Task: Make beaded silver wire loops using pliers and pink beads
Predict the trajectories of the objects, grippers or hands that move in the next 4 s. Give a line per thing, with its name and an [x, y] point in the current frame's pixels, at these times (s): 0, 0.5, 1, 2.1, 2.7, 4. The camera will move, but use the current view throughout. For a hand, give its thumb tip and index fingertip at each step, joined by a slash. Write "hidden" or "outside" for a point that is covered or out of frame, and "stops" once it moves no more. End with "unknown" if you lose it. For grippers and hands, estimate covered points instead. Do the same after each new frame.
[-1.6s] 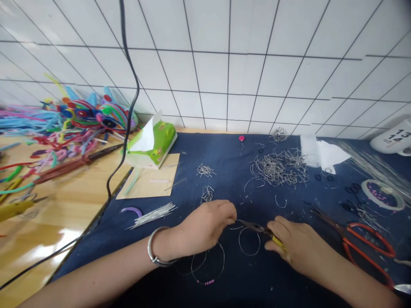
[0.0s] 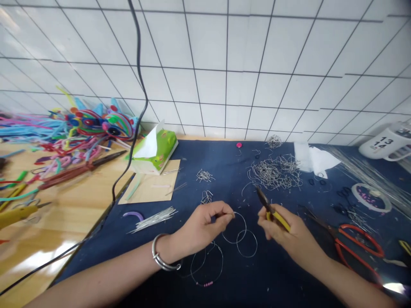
yellow-handled pliers: [270, 210] [246, 207] [249, 206] [248, 207] [254, 197] [248, 211]
left hand: [231, 217]/[233, 222] [230, 217]/[234, 223] [229, 216]/[232, 221] [227, 211]/[230, 216] [228, 208]/[229, 215] [222, 204]/[225, 206]
right hand: [262, 221]/[260, 218] [240, 218]/[237, 214] [244, 217]/[241, 214] [243, 217]/[241, 213] [247, 211]/[246, 203] [246, 222]/[247, 207]

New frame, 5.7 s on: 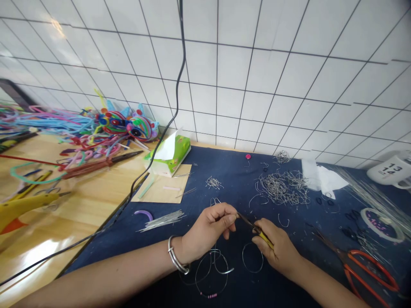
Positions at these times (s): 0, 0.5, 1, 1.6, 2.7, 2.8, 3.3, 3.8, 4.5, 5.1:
thin silver wire loop: [220, 262] [232, 254] [232, 251] [224, 264] [230, 262] [231, 263] [233, 254] [233, 253] [234, 257] [232, 261]
left hand: [236, 216]/[238, 218] [233, 215]/[235, 220] [232, 217]/[235, 220] [234, 215]/[236, 221] [235, 216]/[235, 224] stops

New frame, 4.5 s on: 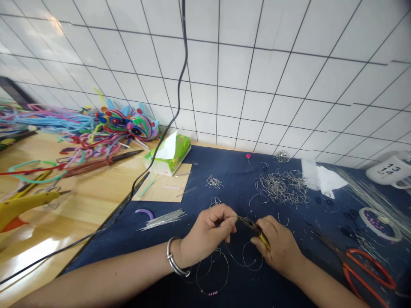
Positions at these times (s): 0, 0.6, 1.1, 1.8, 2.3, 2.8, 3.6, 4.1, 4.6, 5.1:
thin silver wire loop: [234, 255] [233, 259] [231, 261] [231, 268] [225, 271] [215, 261] [224, 274] [231, 255] [228, 247] [231, 251]
left hand: [236, 219]/[235, 225] [237, 219]/[237, 225] [237, 219]/[237, 225] [238, 220]/[239, 225] [238, 218]/[239, 224] [238, 222]/[239, 224] [238, 223]/[240, 225] [237, 213]/[237, 219] [233, 211]/[238, 212] [233, 219]/[238, 213]
right hand: [253, 239]/[256, 225] [254, 240]/[256, 225] [255, 239]/[256, 226] [256, 241]/[255, 228] [255, 238]/[257, 223] [254, 241]/[257, 226] [254, 241]/[256, 227] [256, 232]/[257, 222] [260, 243]/[256, 229] [263, 240]/[256, 229]

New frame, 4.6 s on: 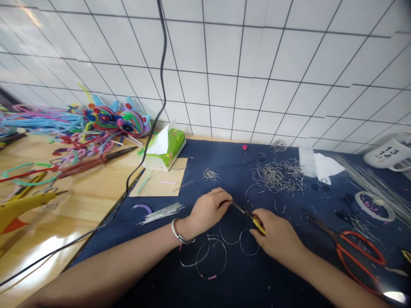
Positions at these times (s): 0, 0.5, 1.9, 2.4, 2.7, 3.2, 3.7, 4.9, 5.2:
yellow-handled pliers: [253, 219] [253, 220] [257, 217] [263, 215] [256, 215] [256, 215] [256, 216] [259, 217] [263, 217]
thin silver wire loop: [250, 242] [250, 242] [243, 233] [233, 206] [230, 196] [239, 202] [240, 202] [233, 214] [231, 212]
left hand: [229, 202]/[234, 202] [228, 209]/[234, 203] [244, 227]/[246, 231] [230, 199]/[232, 202] [227, 196]/[229, 199] [233, 205]/[235, 207] [234, 207]/[236, 208] [231, 208]/[229, 214] [230, 207]/[229, 214]
right hand: [256, 230]/[253, 218] [259, 227]/[252, 218] [259, 226]/[252, 218] [260, 226]/[258, 212] [254, 227]/[254, 215] [251, 226]/[252, 215] [252, 227]/[252, 215] [260, 227]/[260, 214] [263, 226]/[266, 216]

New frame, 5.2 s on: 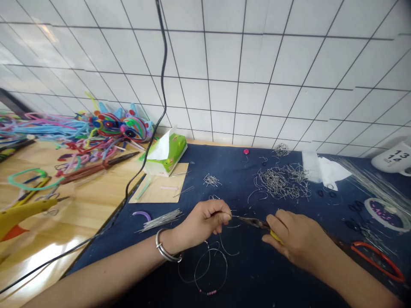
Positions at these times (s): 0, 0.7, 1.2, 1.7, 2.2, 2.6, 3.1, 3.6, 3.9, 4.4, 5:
yellow-handled pliers: [265, 226] [267, 222] [265, 224] [264, 224] [265, 227] [265, 228] [256, 217] [260, 217] [276, 210] [258, 257] [261, 228]
thin silver wire loop: [232, 220] [234, 225] [238, 228] [239, 233] [238, 236] [237, 235] [242, 240] [244, 239] [238, 231] [238, 253] [241, 252]
left hand: [231, 216]/[230, 223] [232, 215]/[230, 223] [234, 216]/[234, 222] [235, 222]/[241, 219] [233, 224]/[241, 223] [235, 224]/[242, 225] [240, 228]/[245, 229] [239, 223]/[238, 228] [235, 217]/[235, 221] [236, 219]/[236, 224] [236, 222]/[237, 226]
right hand: [266, 236]/[269, 225] [267, 236]/[266, 219] [265, 235]/[267, 216] [265, 236]/[267, 218] [266, 237]/[267, 221] [267, 239]/[267, 223] [250, 234]/[250, 228] [255, 232]/[253, 226] [271, 219]/[266, 213] [261, 261]/[256, 241] [259, 235]/[259, 220]

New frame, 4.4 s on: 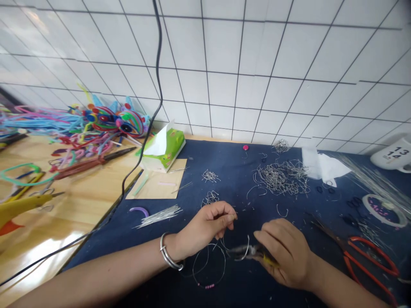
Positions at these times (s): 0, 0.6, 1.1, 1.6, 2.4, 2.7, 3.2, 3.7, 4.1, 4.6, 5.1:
yellow-handled pliers: [257, 252] [260, 224] [259, 226] [259, 224] [259, 226] [259, 225] [260, 228] [259, 228] [260, 231] [259, 225] [260, 227]
left hand: [235, 215]/[235, 220] [235, 218]/[236, 222] [235, 220]/[236, 225] [233, 219]/[233, 224] [231, 220]/[233, 224] [232, 220]/[234, 223] [232, 221]/[235, 228] [232, 219]/[237, 225] [232, 220]/[237, 227] [233, 219]/[238, 221] [234, 220]/[238, 224]
right hand: [260, 256]/[255, 237] [258, 231]/[258, 216] [258, 232]/[258, 220] [256, 233]/[257, 219] [258, 235]/[258, 222] [257, 235]/[258, 223] [257, 238]/[257, 226] [257, 238]/[257, 227] [257, 241]/[256, 229] [257, 234]/[257, 223] [258, 234]/[258, 223]

